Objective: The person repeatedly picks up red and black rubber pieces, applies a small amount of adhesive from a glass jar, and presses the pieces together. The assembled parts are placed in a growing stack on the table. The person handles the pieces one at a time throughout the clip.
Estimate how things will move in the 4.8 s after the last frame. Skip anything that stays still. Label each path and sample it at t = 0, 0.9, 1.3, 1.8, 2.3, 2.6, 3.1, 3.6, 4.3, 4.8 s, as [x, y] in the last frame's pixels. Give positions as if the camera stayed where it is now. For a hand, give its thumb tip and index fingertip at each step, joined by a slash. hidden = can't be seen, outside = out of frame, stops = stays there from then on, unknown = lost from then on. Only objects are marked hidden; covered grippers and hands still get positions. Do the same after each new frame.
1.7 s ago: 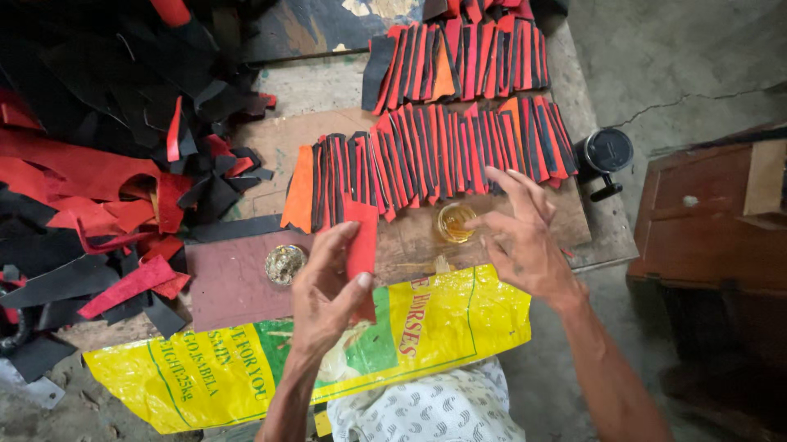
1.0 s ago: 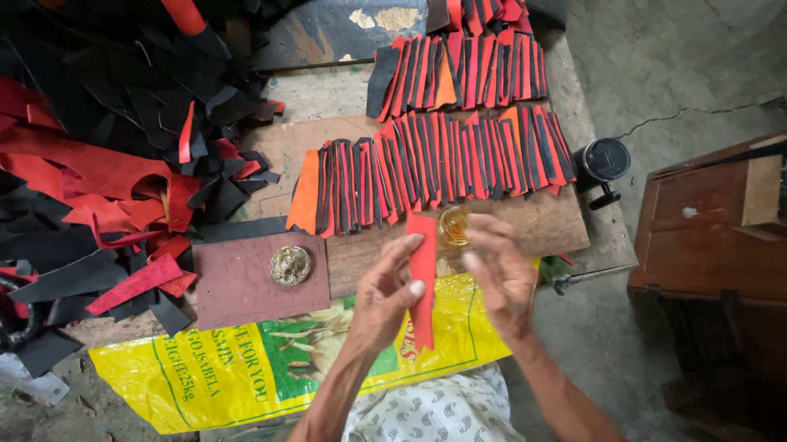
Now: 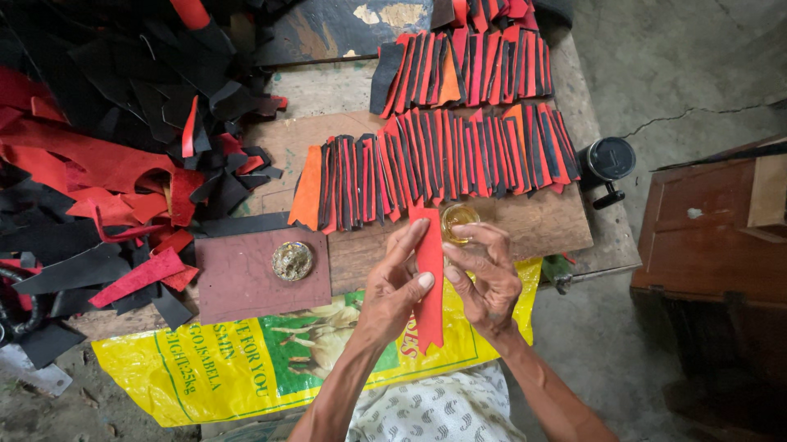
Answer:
red rubber strip with notched end: [429, 277] [434, 278] [405, 260] [406, 258] [408, 259] [416, 255] [429, 255] [425, 250] [424, 248] [407, 241]
left hand: [432, 279]/[425, 223] [440, 278]/[430, 223] [404, 252]/[395, 221] [408, 270]/[401, 231] [414, 278]/[406, 238] [424, 286]/[415, 235] [436, 289]/[427, 232] [435, 283]/[422, 227] [433, 284]/[418, 225] [416, 267]/[396, 215]
right hand: [447, 268]/[446, 248] [459, 265]/[456, 225] [485, 253]/[470, 223] [482, 251]/[463, 232] [493, 260]/[476, 239] [488, 266]/[474, 261] [452, 278]/[448, 253] [462, 284]/[446, 276] [460, 275]/[445, 261] [463, 293]/[441, 286]

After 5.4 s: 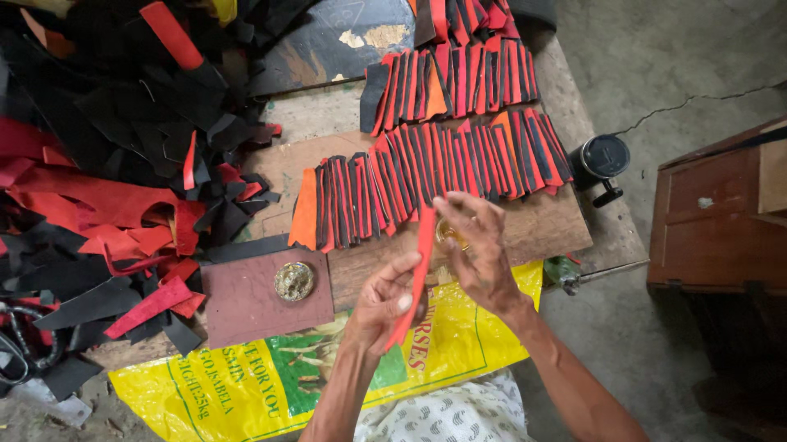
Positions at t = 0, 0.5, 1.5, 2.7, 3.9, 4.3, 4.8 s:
red rubber strip with notched end: [419, 275] [362, 104] [368, 95] stops
dark brown rubber strip: [424, 22] [424, 22] [424, 22] [385, 96] [388, 265] [414, 275] [433, 289]
left hand: [411, 305]/[420, 260] [360, 110]/[362, 89] [373, 51]/[374, 47] [381, 119]/[387, 76] [380, 286]/[380, 248] [403, 295]/[406, 246] [425, 307]/[428, 246]
right hand: [447, 240]/[439, 203] [472, 250]/[469, 222] [510, 168]/[515, 140] [484, 250]/[459, 219] [488, 268]/[462, 249] [472, 269]/[458, 260] [442, 254]/[438, 225]

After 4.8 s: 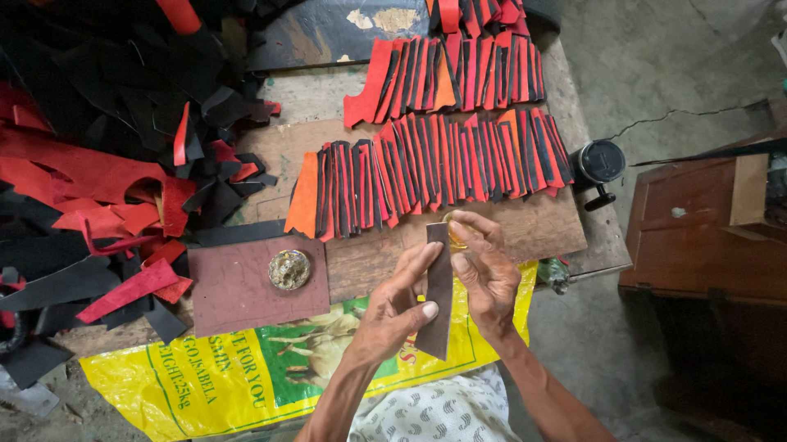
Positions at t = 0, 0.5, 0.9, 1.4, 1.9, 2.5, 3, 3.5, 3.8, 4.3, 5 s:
dark brown rubber strip: [435, 290] [431, 286] [428, 281] [426, 278] [424, 276] [422, 265] [409, 241] [406, 237] [402, 236] [399, 235] [396, 234]
left hand: [437, 311]/[440, 249] [431, 307]/[434, 244] [429, 301]/[428, 237] [426, 299]/[423, 235] [423, 298]/[420, 231] [423, 284]/[413, 225] [421, 277]/[403, 221] [421, 277]/[402, 216] [418, 272]/[395, 212] [415, 271]/[392, 212] [413, 268]/[385, 211]
right hand: [455, 258]/[454, 229] [456, 260]/[449, 236] [454, 279]/[446, 251] [466, 279]/[451, 262] [452, 289]/[442, 259] [450, 296]/[442, 264] [457, 290]/[447, 253] [444, 289]/[432, 256] [445, 296]/[433, 266] [442, 303]/[432, 278] [444, 314]/[431, 288]

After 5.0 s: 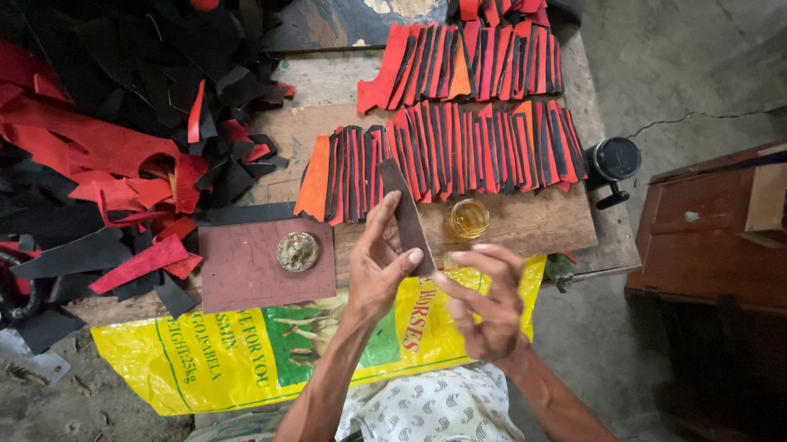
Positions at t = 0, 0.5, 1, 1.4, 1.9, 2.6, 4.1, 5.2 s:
dark brown rubber strip: [407, 217] [404, 214] [403, 217] [405, 225] [403, 267] [385, 86] [385, 73] [385, 73]
tapered red rubber strip: [469, 9] [469, 9] [469, 9] [469, 9] [469, 9] [469, 9] outside [420, 133]
left hand: [422, 252]/[396, 194] [422, 249]/[392, 192] [418, 248]/[388, 192] [405, 253]/[401, 204] [393, 281]/[418, 232] [382, 81]/[392, 62] outside [403, 159]/[404, 147]
right hand: [451, 298]/[439, 273] [463, 284]/[438, 254] [458, 300]/[441, 276] [461, 297]/[451, 278] [510, 203]/[519, 166] [472, 232]/[477, 200] [511, 8]/outside [481, 240]/[474, 220]

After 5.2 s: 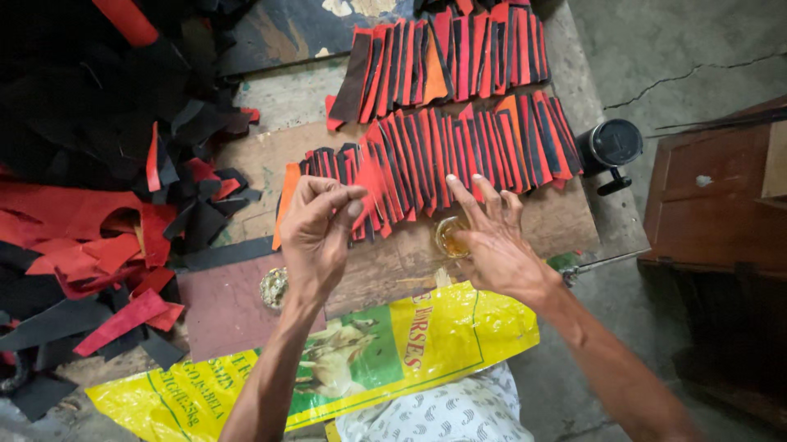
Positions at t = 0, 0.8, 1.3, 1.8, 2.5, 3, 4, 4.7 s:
tapered red rubber strip: [368, 187] [369, 196] [370, 194] [431, 173] [373, 69] [353, 80] [420, 345] [479, 347]
left hand: [362, 204]/[361, 192] [361, 222]/[333, 199] [331, 212]/[325, 197] [397, 203]/[398, 203] [318, 161]/[307, 137] [359, 143]/[352, 125] [404, 287]/[402, 255] [410, 275]/[396, 281]
right hand: [465, 263]/[455, 243] [485, 277]/[470, 256] [503, 298]/[480, 283] [448, 170]/[487, 104] [395, 68]/[424, 24] [394, 93]/[436, 36] [432, 280]/[422, 262] [454, 299]/[452, 255]

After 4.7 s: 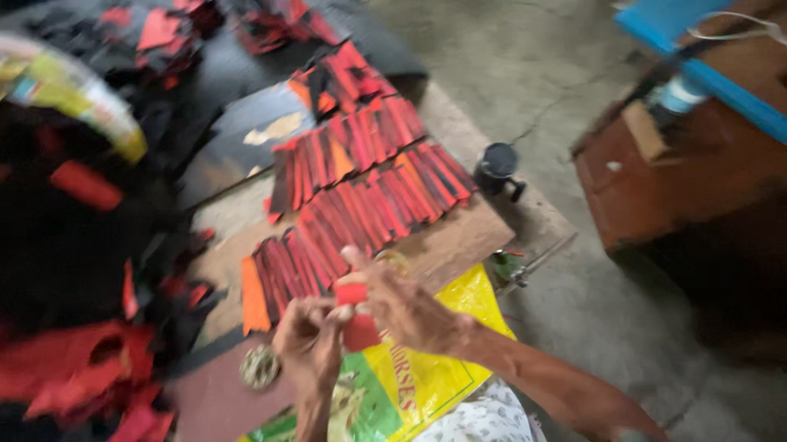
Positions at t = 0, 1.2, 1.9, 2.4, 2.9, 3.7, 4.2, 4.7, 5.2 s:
tapered red rubber strip: [357, 316] [362, 330] [348, 321] [332, 314] [319, 308] [304, 305] [292, 306] [282, 305] [280, 307]
left hand: [341, 307]/[329, 315] [357, 327]/[346, 283] [342, 322]/[330, 280] [336, 322]/[305, 276] [326, 320]/[292, 277] [320, 324]/[292, 279] [308, 326]/[282, 280] [305, 327]/[272, 279] [301, 326]/[266, 282]
right hand: [368, 306]/[350, 270] [363, 300]/[352, 273] [354, 315]/[344, 297] [356, 328]/[345, 312] [373, 334]/[356, 326] [340, 345]/[325, 315] [325, 347]/[314, 321] [330, 342]/[317, 327] [330, 347]/[317, 332]

